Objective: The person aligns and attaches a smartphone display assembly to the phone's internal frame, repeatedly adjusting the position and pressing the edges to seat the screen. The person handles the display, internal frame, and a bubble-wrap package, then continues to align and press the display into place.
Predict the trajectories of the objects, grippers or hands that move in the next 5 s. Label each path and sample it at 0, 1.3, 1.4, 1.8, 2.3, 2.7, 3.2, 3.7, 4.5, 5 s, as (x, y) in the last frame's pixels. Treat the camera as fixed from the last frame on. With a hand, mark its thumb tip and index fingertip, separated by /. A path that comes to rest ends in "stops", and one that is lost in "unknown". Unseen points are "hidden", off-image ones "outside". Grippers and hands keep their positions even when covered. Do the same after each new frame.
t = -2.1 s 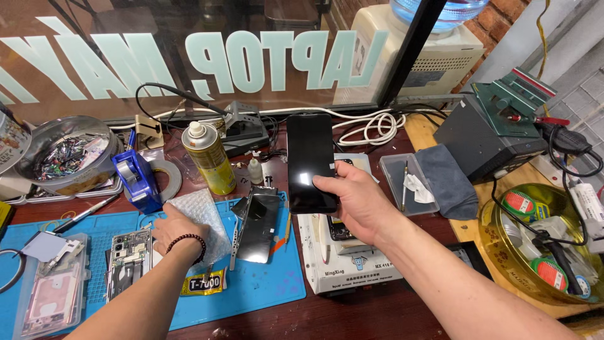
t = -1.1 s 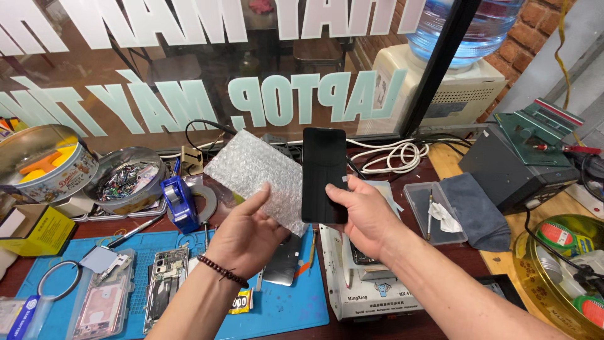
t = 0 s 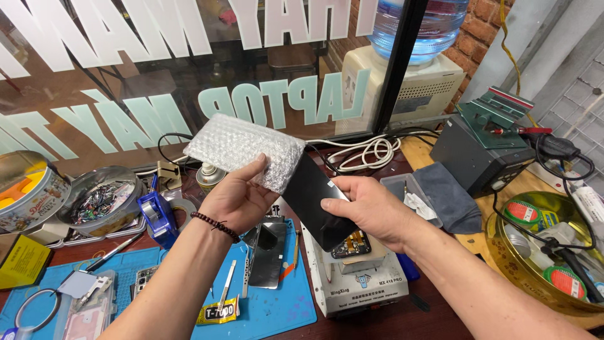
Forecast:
black phone display panel: (316, 201) (314, 178) (312, 174) (318, 168) (317, 153) (318, 162) (323, 187) (317, 197) (253, 227) (335, 179)
bubble-wrap pouch: (245, 151) (279, 149) (274, 152) (297, 158) (297, 140) (304, 152) (307, 191) (302, 205) (251, 227) (335, 177)
left hand: (260, 154)/(273, 155) (282, 133)/(309, 140) (271, 132)/(303, 138) (287, 133)/(329, 146) (261, 132)/(303, 145) (289, 153)/(310, 151) (259, 169)/(298, 172) (233, 156)/(306, 172) (247, 174)/(292, 192) (332, 166)/(343, 159)
right hand: (325, 204)/(314, 201) (335, 171)/(326, 166) (333, 190)/(320, 171) (339, 184)/(340, 172) (341, 170)/(344, 174) (349, 176)/(350, 178) (367, 179)/(364, 179) (363, 173)/(357, 167) (290, 186)/(286, 187) (346, 203)/(337, 193)

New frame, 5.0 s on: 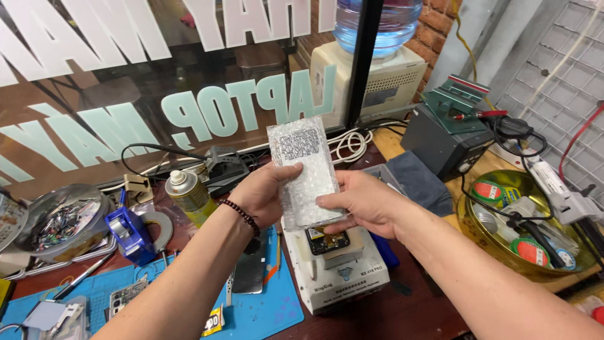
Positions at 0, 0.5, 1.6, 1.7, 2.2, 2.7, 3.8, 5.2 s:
black phone display panel: (304, 176) (402, 181) stops
bubble-wrap pouch: (303, 174) (402, 181) stops
black phone display panel: (250, 268) (250, 268) (251, 244) (249, 250) (268, 167) (332, 160) (346, 200) (344, 202)
left hand: (303, 163)/(313, 155) (281, 184)/(282, 187) (247, 271)/(240, 254) (237, 264)/(234, 256) (255, 185)/(265, 177) (325, 190)/(334, 193) (332, 252)/(331, 239) (327, 253)/(337, 239)
right hand: (318, 198)/(310, 190) (415, 185)/(413, 187) (348, 167)/(340, 173) (347, 163)/(338, 173) (310, 156)/(293, 167) (339, 155)/(324, 160) (344, 207)/(340, 201) (341, 211)/(343, 202)

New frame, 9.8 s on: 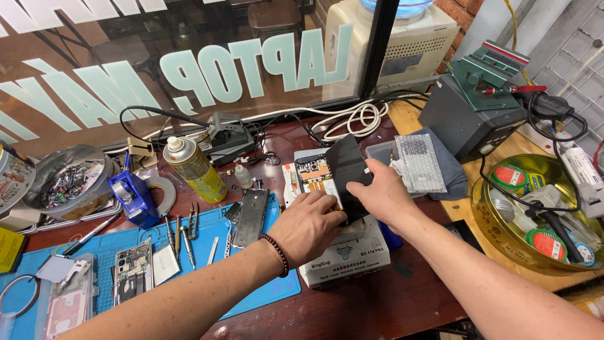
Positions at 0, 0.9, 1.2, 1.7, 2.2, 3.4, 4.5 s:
black phone display panel: (349, 177) (401, 152) (400, 154) (356, 177) (352, 179) stops
left hand: (337, 232)/(342, 219) (342, 233)/(342, 205) (341, 233)/(340, 210) (337, 231)/(336, 210) (338, 228)/(336, 211) (336, 234)/(338, 224) (335, 235)/(338, 222)
right hand: (349, 186)/(357, 177) (413, 153)/(374, 148) (416, 155)/(373, 151) (357, 182)/(362, 172) (354, 186)/(357, 178) (351, 185)/(361, 173) (352, 185)/(361, 174)

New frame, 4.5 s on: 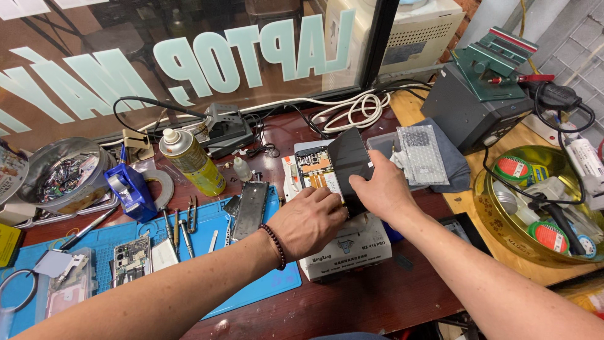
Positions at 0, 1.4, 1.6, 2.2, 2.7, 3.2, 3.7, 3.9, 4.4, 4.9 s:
left hand: (336, 228)/(340, 215) (337, 224)/(340, 207) (337, 225)/(343, 213) (338, 225)/(344, 212) (337, 223)/(337, 197) (338, 223)/(338, 198) (337, 222)/(339, 199) (337, 222)/(338, 198) (338, 225)/(345, 212) (338, 226)/(344, 214)

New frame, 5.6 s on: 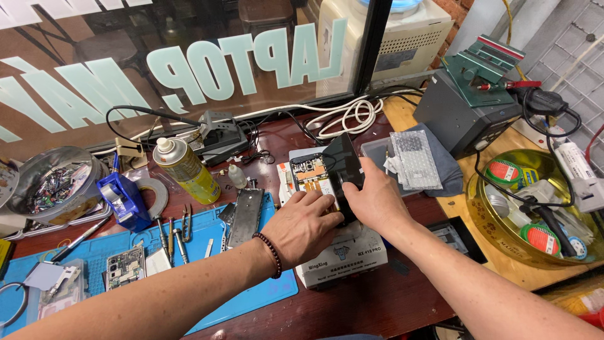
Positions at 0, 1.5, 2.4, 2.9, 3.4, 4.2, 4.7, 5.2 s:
black phone display panel: (343, 176) (344, 176) (351, 177) (353, 181) (353, 182) (358, 189) stops
open phone frame with orange flex cables: (312, 180) (312, 180) (312, 180) (312, 180) (312, 180) (305, 190) stops
left hand: (335, 234)/(339, 221) (332, 232)/(341, 220) (332, 225)/(332, 203) (315, 188)/(317, 179) (318, 191)/(317, 182) (292, 181)/(295, 177) (304, 191)/(296, 188) (307, 192)/(297, 188)
right hand: (347, 184)/(357, 170) (346, 184)/(356, 170) (349, 186)/(359, 174) (342, 172)/(370, 140) (349, 169)/(370, 142) (319, 170)/(364, 121) (318, 171)/(361, 125) (318, 170)/(359, 128)

